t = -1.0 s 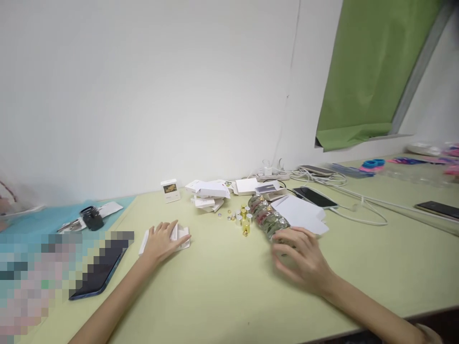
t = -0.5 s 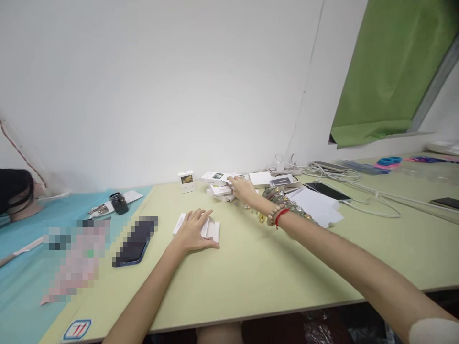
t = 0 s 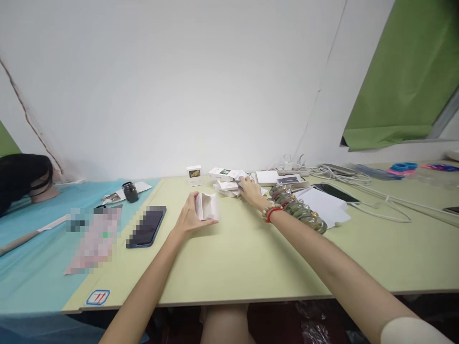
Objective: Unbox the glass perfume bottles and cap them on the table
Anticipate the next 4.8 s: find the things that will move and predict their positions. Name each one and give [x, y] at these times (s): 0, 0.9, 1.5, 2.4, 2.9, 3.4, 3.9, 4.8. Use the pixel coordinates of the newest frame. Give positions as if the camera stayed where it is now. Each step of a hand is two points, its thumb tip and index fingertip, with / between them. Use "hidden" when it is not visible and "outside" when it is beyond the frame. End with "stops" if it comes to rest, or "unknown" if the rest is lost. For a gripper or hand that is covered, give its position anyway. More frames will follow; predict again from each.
open plain white carton: [207, 206] [213, 209] [211, 203] [306, 184] stops
white perfume box with gold picture and printed back: [194, 175] [194, 175] [194, 175] [194, 175] [193, 176] [193, 181] [200, 203] [200, 204]
white perfume box with gold picture: hidden [250, 174] [270, 176] [228, 168] [254, 186] [254, 186] [254, 186] [247, 159]
left hand: [215, 221]/[201, 195] [220, 221]/[208, 195] [219, 219]/[206, 194] [218, 221]/[215, 213] [223, 222]/[219, 214] [216, 216]/[205, 197] [212, 206]/[194, 195] [213, 204]/[198, 198]
right hand: [242, 190]/[241, 178] [254, 176]/[252, 171] [267, 178]/[266, 164] [239, 175]/[229, 168] [193, 180]/[190, 165] [191, 183]/[193, 178] [200, 195]/[200, 189] [243, 166]/[255, 149]

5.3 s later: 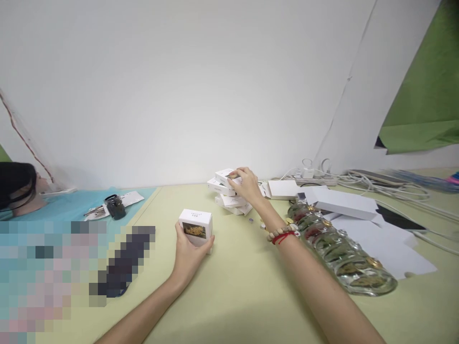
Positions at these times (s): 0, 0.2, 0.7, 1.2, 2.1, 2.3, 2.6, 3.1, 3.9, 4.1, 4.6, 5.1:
white perfume box with gold picture and printed back: [196, 227] [197, 227] [201, 228] [209, 236] [218, 241] [221, 244] [218, 246] [203, 233] [210, 234] [208, 231] [203, 230] [202, 231]
left hand: [211, 237]/[192, 223] [211, 237]/[193, 222] [214, 238]/[199, 219] [210, 234]/[203, 225] [224, 249]/[213, 220] [223, 251]/[215, 228] [225, 253]/[214, 227] [215, 240]/[196, 216] [219, 247]/[199, 215] [217, 244]/[196, 215] [216, 242]/[196, 213] [214, 241]/[195, 213]
right hand: [230, 179]/[231, 176] [218, 180]/[217, 180] [200, 224]/[207, 220] [210, 220]/[205, 214] [227, 213]/[217, 212] [222, 229]/[218, 216] [219, 225]/[217, 222] [215, 223]/[223, 224] [223, 232]/[214, 218] [223, 224]/[213, 213] [212, 225]/[208, 224] [212, 225]/[206, 225]

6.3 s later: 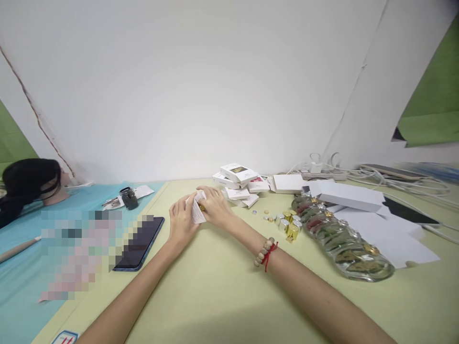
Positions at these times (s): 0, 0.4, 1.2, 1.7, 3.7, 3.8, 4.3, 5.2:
white perfume box with gold picture and printed back: [196, 208] [191, 208] [186, 209] [187, 213] stops
round glass perfume bottle: hidden [199, 204] [213, 210] [213, 228] [221, 237] stops
gold bottle cap: [203, 205] [204, 200] [216, 196] [212, 211] hidden hidden hidden [274, 208]
left hand: [197, 219]/[197, 195] [190, 216]/[193, 194] [194, 219]/[194, 198] [218, 231]/[216, 220] [220, 232]/[220, 220] [218, 230]/[220, 223] [220, 231]/[224, 227] [221, 233]/[225, 229]
right hand: [200, 208]/[196, 203] [203, 204]/[201, 200] [213, 200]/[213, 200] [213, 226]/[211, 221] unknown

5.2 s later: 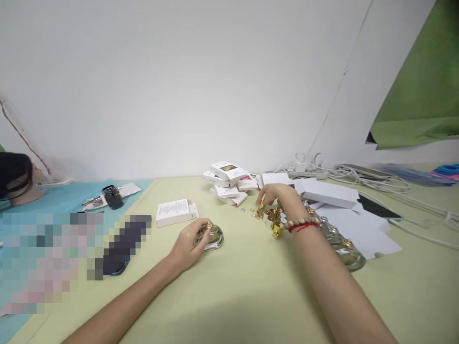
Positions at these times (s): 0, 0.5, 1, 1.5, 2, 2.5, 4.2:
right hand: [266, 209]/[259, 205] [261, 205]/[256, 199] [258, 218]/[253, 211] [261, 218]/[253, 212] [257, 216]/[252, 207] [254, 215]/[250, 206] [255, 211]/[255, 201]

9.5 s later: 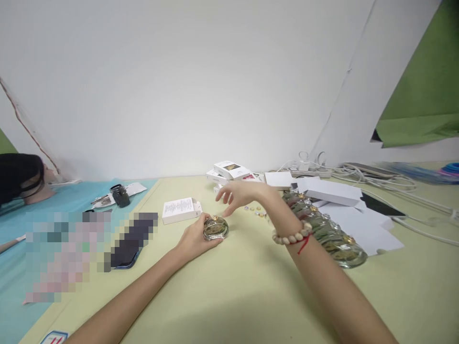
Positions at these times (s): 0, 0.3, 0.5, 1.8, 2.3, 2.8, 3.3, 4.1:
round glass perfume bottle: [215, 228] [215, 228] [228, 233] [353, 270] [349, 264] [329, 246] stops
left hand: [221, 239]/[214, 221] [211, 240]/[214, 222] [206, 237]/[216, 225] [192, 224]/[184, 208] [187, 225]/[179, 210] [186, 225]/[179, 210] [187, 224]/[179, 210] [193, 225]/[181, 208]
right hand: [227, 219]/[219, 203] [213, 236]/[205, 218] [224, 239]/[222, 223] [356, 281]/[368, 252] [350, 275]/[360, 248] [333, 256]/[342, 233] [337, 262]/[344, 239] [339, 267]/[348, 240]

